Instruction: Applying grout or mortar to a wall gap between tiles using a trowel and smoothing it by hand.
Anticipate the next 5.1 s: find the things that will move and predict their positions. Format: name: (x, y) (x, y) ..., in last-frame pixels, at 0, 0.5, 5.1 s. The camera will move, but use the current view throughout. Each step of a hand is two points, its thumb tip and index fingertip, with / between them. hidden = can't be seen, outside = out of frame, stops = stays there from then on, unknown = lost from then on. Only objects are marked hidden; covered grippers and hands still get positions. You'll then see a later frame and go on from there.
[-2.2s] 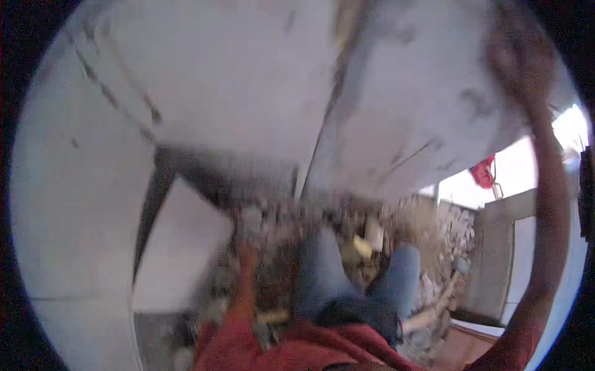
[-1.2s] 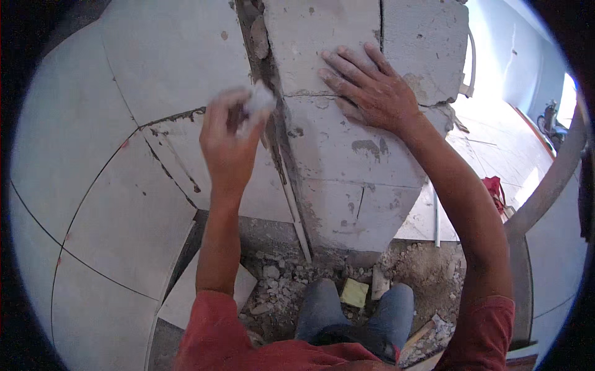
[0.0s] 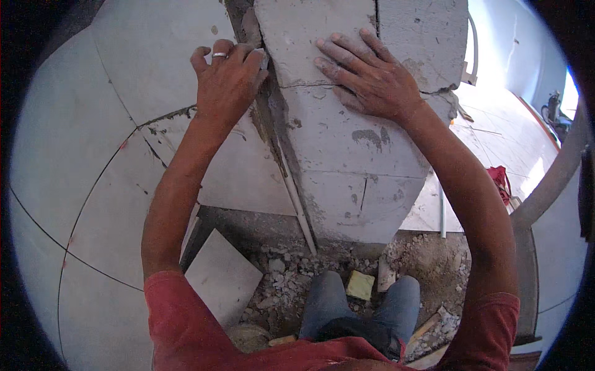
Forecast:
left hand: (256, 68)/(259, 55) (248, 64)/(251, 61) (280, 262)/(284, 263)
right hand: (342, 92)/(325, 62) (338, 90)/(318, 63) (375, 58)/(364, 32)

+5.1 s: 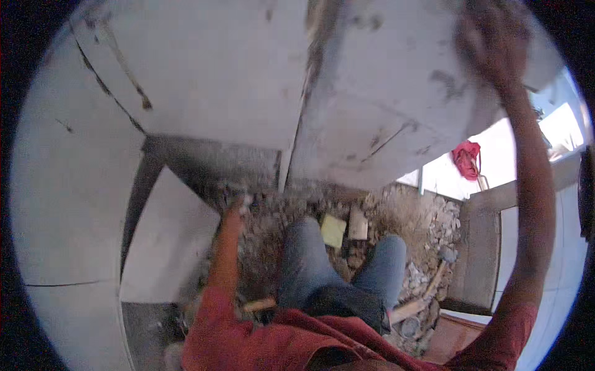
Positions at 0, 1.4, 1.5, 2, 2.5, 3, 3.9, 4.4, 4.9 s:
small white stone chip: hidden (340, 67) (341, 65) (321, 74) (334, 64) (341, 67) outside hidden hidden
left hand: (238, 200)/(241, 200) (322, 26)/(329, 26) (324, 25)/(330, 25) (308, 35)/(316, 35) (325, 30)/(328, 30) (330, 38)/(336, 35) (392, 4)/outside (386, 61)/(397, 16) (379, 60)/(388, 17)
right hand: (476, 11)/outside outside outside outside outside outside (448, 20)/outside unknown

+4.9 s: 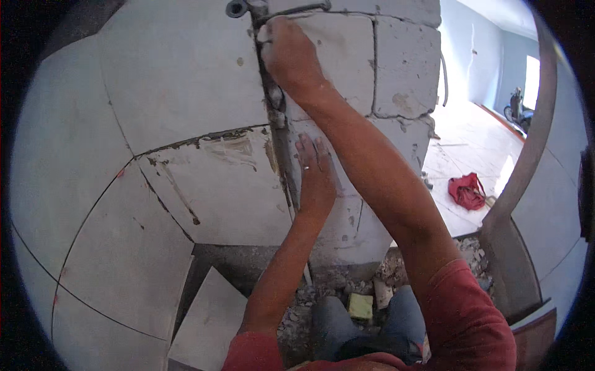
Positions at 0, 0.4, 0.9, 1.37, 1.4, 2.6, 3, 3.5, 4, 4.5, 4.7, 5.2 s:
small white stone chip: (264, 34) (264, 50) (263, 33) (266, 32) (266, 32) (267, 31) (267, 31) (274, 27) (266, 34) (266, 31) (271, 35) (264, 35)
left hand: (324, 169)/(316, 143) (325, 169)/(318, 143) (327, 168)/(318, 141) (329, 168)/(319, 142) (329, 168)/(319, 142) (333, 171)/(319, 141) (297, 134)/(289, 120) (257, 4)/outside outside outside outside outside
right hand: (274, 44)/(272, 26) (269, 62)/(267, 46) (276, 42)/(276, 31) (268, 42)/(274, 31) (267, 42)/(275, 31) (278, 44)/(271, 37) (279, 45)/(272, 39) (278, 58)/(277, 54) (273, 59)/(278, 57) (271, 60)/(275, 57) (273, 61)/(276, 58) (283, 65)/(268, 47)

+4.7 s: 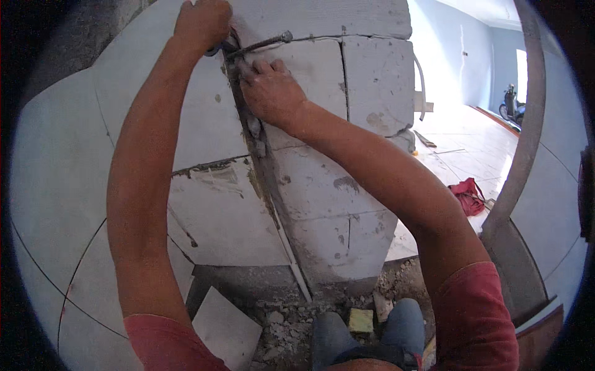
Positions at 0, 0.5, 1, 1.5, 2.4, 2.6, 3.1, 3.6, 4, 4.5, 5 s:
long steel chisel: (261, 45) (261, 45) (261, 45) (261, 65) (263, 70) (258, 63) (261, 57) (257, 75) (248, 81) (354, 104) (486, 294)
left hand: (216, 25)/(208, 22) (216, 32)/(204, 27) (223, 36)/(225, 31) (215, 70)/(218, 61) (196, 57)/(192, 56) (208, 72)/(202, 76) (238, 64)/(226, 73) (238, 67)/(221, 77) (230, 70)/(215, 78) (232, 70)/(214, 80) (247, 347)/(237, 347)
right hand: (248, 93)/(252, 88) (258, 95)/(244, 79) (296, 58)/(283, 62) (259, 75)/(260, 91) (263, 80)/(265, 90) (262, 74)/(264, 79) (271, 73)/(263, 68) (273, 93)/(257, 82) (266, 100)/(257, 90) (407, 126)/(389, 122) (480, 302)/(482, 304)

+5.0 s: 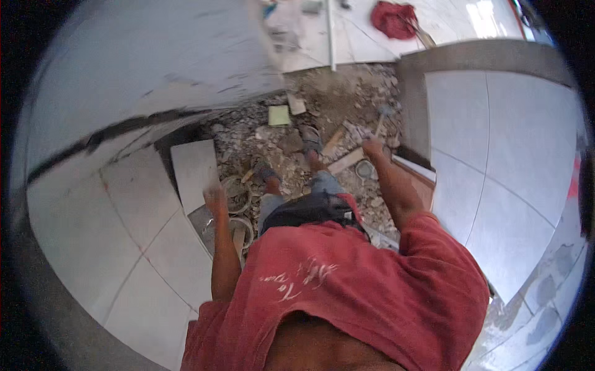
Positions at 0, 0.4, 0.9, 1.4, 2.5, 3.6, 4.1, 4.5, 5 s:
long steel chisel: (369, 139) (364, 123) hidden hidden hidden hidden hidden hidden hidden
wooden-handled trowel: (244, 179) (244, 179) (244, 179) (243, 183) (231, 200) (176, 203) (123, 190) (100, 216) (85, 227)
left hand: (214, 187)/(210, 185) (231, 236)/(229, 233) (261, 231)/(263, 230) (295, 264)/(298, 262) (304, 259)/(306, 256) (269, 221)/(262, 220) (258, 205)/(254, 202) (234, 196)/(229, 193) (237, 189)/(230, 184)
right hand: (364, 141)/(366, 142) (367, 129)/(367, 130) (334, 148)/(333, 143) (260, 169)/(255, 163) (248, 181)/(243, 178) (252, 171)/(246, 146) (199, 131)/(202, 124) (171, 143)/(177, 145) (147, 126)/(144, 149)

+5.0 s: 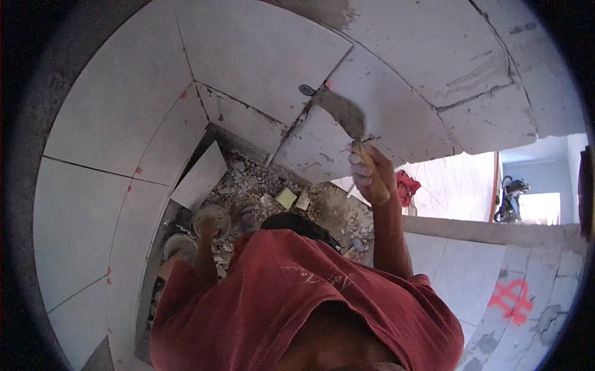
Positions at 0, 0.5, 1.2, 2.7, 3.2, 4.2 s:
wooden-handled trowel: (354, 133) (354, 162) (354, 125) (359, 145) (316, 170) (320, 161)
left hand: (219, 224)/(216, 216) (216, 218)/(214, 211) (218, 212)/(219, 207) (194, 193)/(198, 195) (201, 210)/(204, 211) (201, 203)/(202, 203)
right hand: (372, 146)/(352, 147) (357, 192)/(351, 186) (377, 142)/(377, 130) (381, 166)/(384, 154) (324, 198)/(327, 185) (326, 191)/(329, 182)

